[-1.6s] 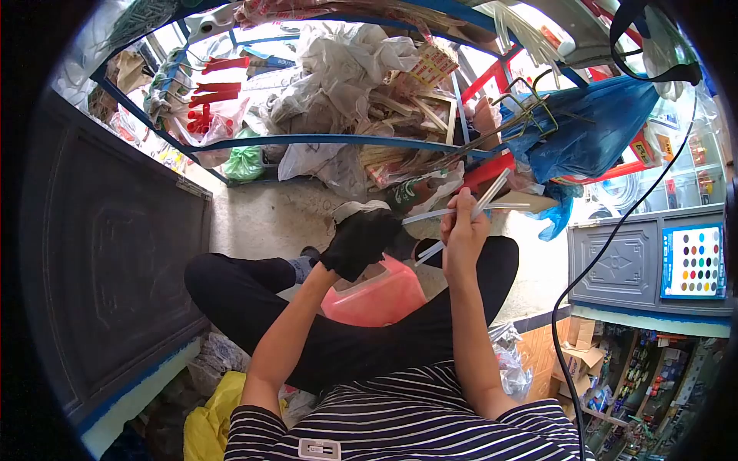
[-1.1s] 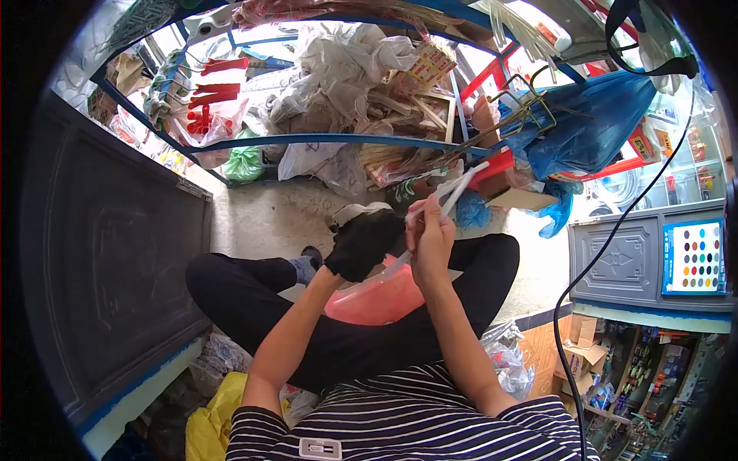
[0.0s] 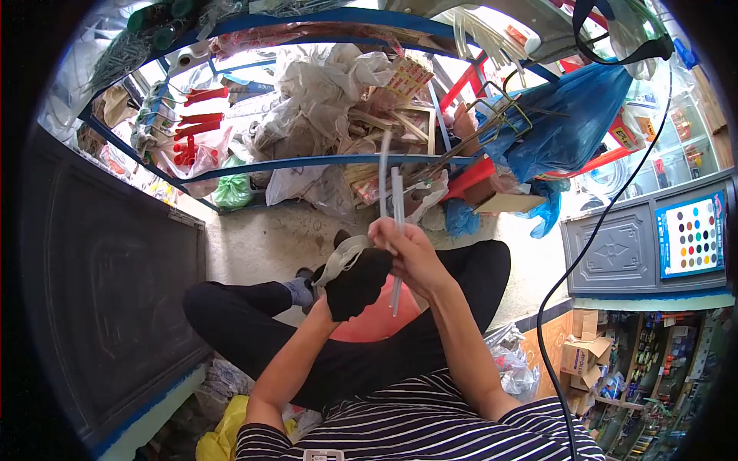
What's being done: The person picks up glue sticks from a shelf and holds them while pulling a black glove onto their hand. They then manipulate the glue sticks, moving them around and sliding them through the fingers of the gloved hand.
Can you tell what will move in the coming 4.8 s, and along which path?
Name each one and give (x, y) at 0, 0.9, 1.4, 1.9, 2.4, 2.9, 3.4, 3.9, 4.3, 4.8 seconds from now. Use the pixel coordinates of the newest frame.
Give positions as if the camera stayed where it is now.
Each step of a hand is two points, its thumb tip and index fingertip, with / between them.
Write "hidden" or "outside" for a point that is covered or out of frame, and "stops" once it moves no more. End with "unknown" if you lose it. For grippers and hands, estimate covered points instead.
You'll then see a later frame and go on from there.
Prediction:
translucent glue sticks: (394, 217) (616, 165) (598, 145) (553, 61) (544, 44) (341, 215) (322, 188) (335, 205) (332, 217) (327, 210)
black and white cloth rag: (355, 277) (331, 223) (300, 273) (277, 273) (278, 277) (292, 248) (290, 212) (300, 221) (306, 227) (300, 226)
left hand: (376, 281)/(380, 269) (362, 208)/(363, 188) (318, 252)/(310, 249) (299, 250)/(298, 243) (298, 256)/(301, 245) (320, 235)/(314, 216) (304, 198)/(303, 185) (317, 208)/(316, 200) (319, 220)/(314, 207) (313, 211)/(310, 207)
right hand: (386, 217)/(373, 239) (611, 171)/(595, 177) (597, 157)/(589, 182) (552, 67)/(555, 75) (533, 47)/(533, 48) (349, 226)/(358, 225) (313, 193)/(317, 196) (319, 208)/(321, 219) (324, 219)/(326, 225) (318, 212)/(320, 229)

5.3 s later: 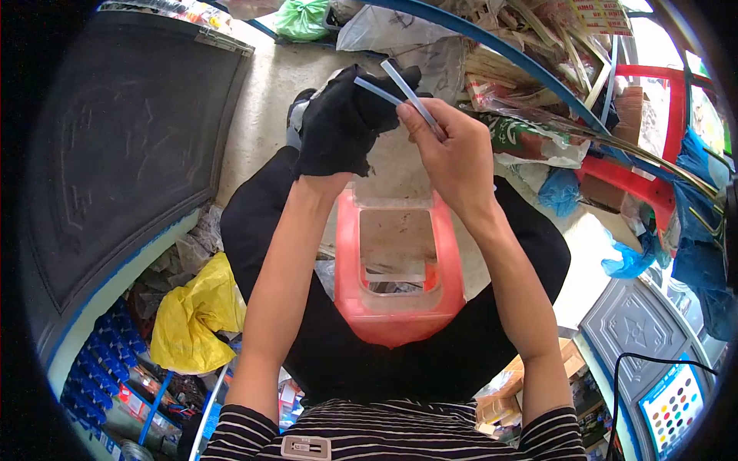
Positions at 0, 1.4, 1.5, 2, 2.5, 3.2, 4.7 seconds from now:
translucent glue sticks: (419, 108) (398, 145) (389, 140) (392, 151) (408, 138) (535, 116) (446, 121)
black and white cloth rag: (344, 121) (330, 134) (346, 139) (333, 134) (356, 146) (384, 159) (381, 159)
left hand: (359, 89)/(381, 92) (349, 112)/(359, 110) (371, 117)/(380, 115) (321, 92)/(345, 99) (384, 127)/(389, 122) (427, 166)/(426, 150) (413, 153)/(411, 147)
right hand: (405, 113)/(409, 109) (388, 162)/(395, 164) (379, 160)/(388, 162) (379, 162)/(384, 164) (399, 149)/(391, 160) (551, 83)/(532, 85) (443, 88)/(432, 114)

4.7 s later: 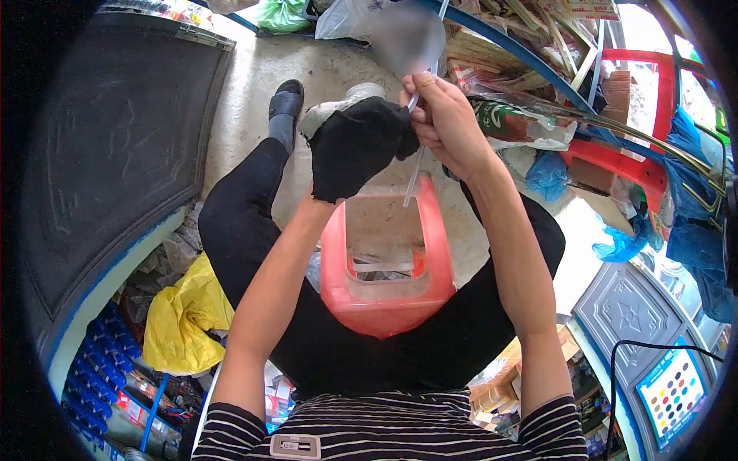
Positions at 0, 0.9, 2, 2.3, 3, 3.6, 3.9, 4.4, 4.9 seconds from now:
translucent glue sticks: (423, 98) (440, 88) (414, 101) (480, 87) (456, 95) (445, 71) (479, 87) (398, 118) (370, 137)
black and white cloth rag: (359, 141) (363, 146) (352, 157) (360, 158) (362, 156) (360, 156) (364, 162) (348, 145) (312, 122)
left hand: (391, 134)/(389, 127) (405, 136)/(414, 128) (404, 159)/(393, 149) (405, 167)/(401, 153) (396, 153)/(393, 148) (397, 151)/(404, 155) (406, 171)/(408, 166) (381, 125)/(395, 121) (309, 96)/(321, 94)
right hand: (419, 65)/(408, 91) (438, 72)/(418, 97) (392, 114)/(394, 123) (462, 71)/(446, 82) (453, 75)/(431, 91) (426, 88)/(429, 81) (464, 73)/(489, 41) (391, 132)/(394, 111) (384, 156)/(383, 138)

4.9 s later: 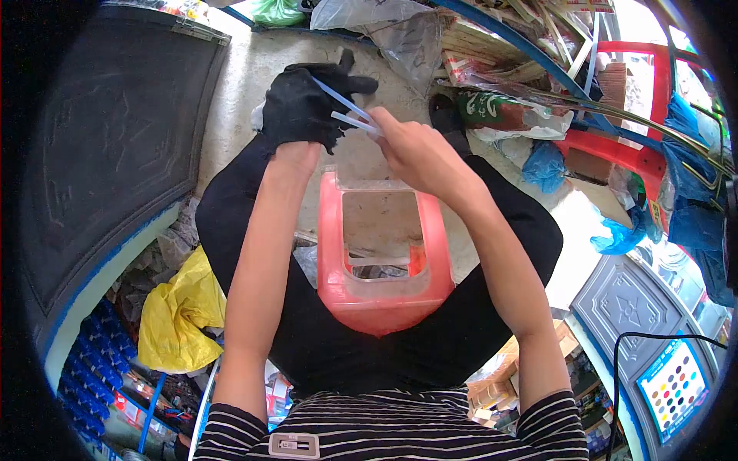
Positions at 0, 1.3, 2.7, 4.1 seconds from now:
translucent glue sticks: (363, 120) (475, 65) (415, 67) (445, 55)
black and white cloth rag: (306, 106) (351, 135) (340, 124) (347, 131)
left hand: (302, 80)/(315, 78) (382, 125)/(393, 129) (361, 98)/(382, 102) (382, 119)/(395, 117)
right hand: (378, 138)/(377, 120) (494, 37)/(474, 42) (395, 67)/(393, 98) (416, 60)/(417, 76)

